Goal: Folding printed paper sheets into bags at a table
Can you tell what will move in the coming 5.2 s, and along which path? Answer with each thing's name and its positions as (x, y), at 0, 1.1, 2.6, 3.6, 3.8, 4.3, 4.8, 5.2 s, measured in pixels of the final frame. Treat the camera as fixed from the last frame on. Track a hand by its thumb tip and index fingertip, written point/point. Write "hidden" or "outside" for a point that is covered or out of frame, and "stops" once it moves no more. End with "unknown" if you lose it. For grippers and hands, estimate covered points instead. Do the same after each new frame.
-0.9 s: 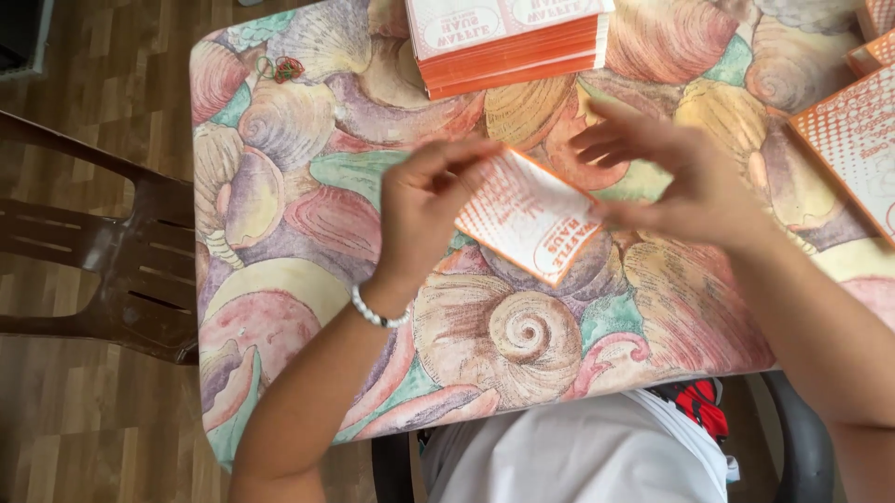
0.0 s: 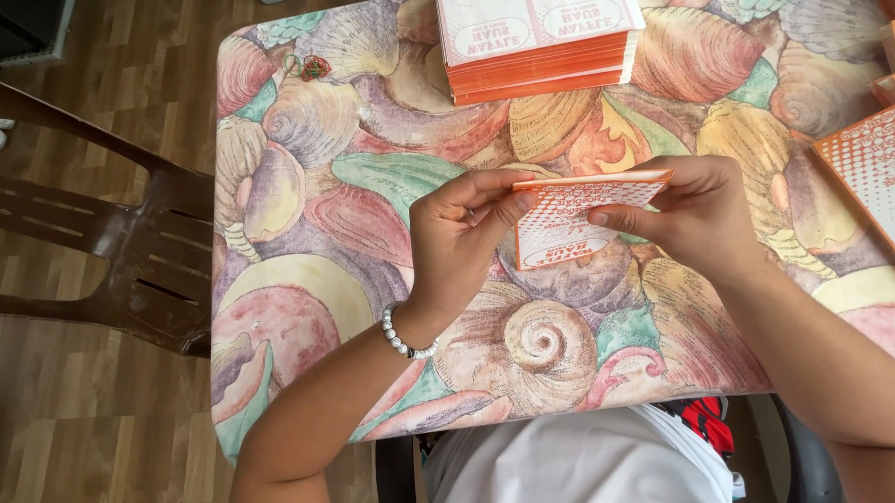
orange and white printed paper bag: (573, 218) (548, 234) (549, 226) (625, 255) (585, 225) (589, 211) (595, 202) (593, 203)
left hand: (532, 200)/(529, 179) (525, 199)/(524, 186) (503, 179)/(497, 162) (540, 205)/(536, 194) (514, 187)/(514, 178) (501, 210)/(501, 190) (530, 237)/(542, 200) (540, 249)/(544, 193)
right hand: (595, 219)/(601, 193) (603, 231)/(626, 216) (629, 228)/(653, 125) (652, 144)/(664, 138) (576, 147)/(595, 97) (524, 234)/(541, 240) (567, 259)/(559, 254) (637, 244)/(625, 239)

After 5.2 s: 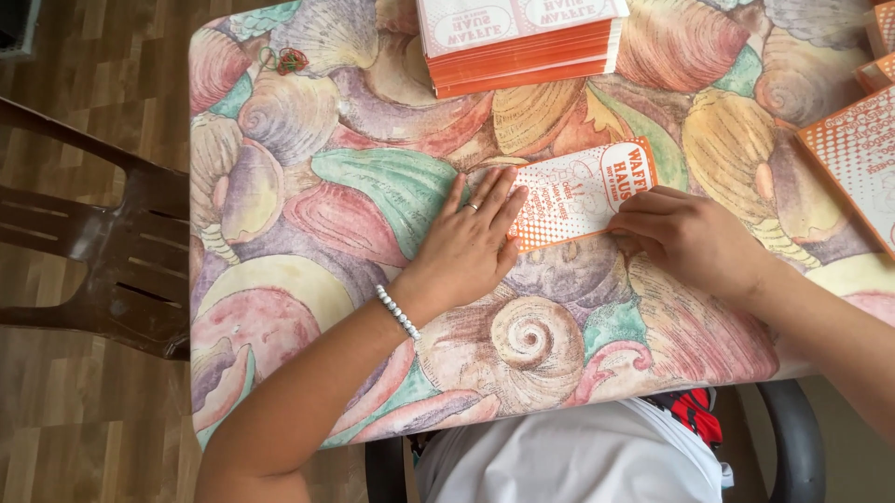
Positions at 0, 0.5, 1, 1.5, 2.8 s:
left hand: (523, 242)/(527, 185) (527, 242)/(529, 184) (520, 242)/(524, 186) (525, 242)/(524, 180) (509, 183)/(494, 172)
right hand: (620, 236)/(608, 230) (586, 201)/(567, 180) (622, 144)/(616, 144) (622, 245)/(613, 228) (646, 158)/(612, 146)

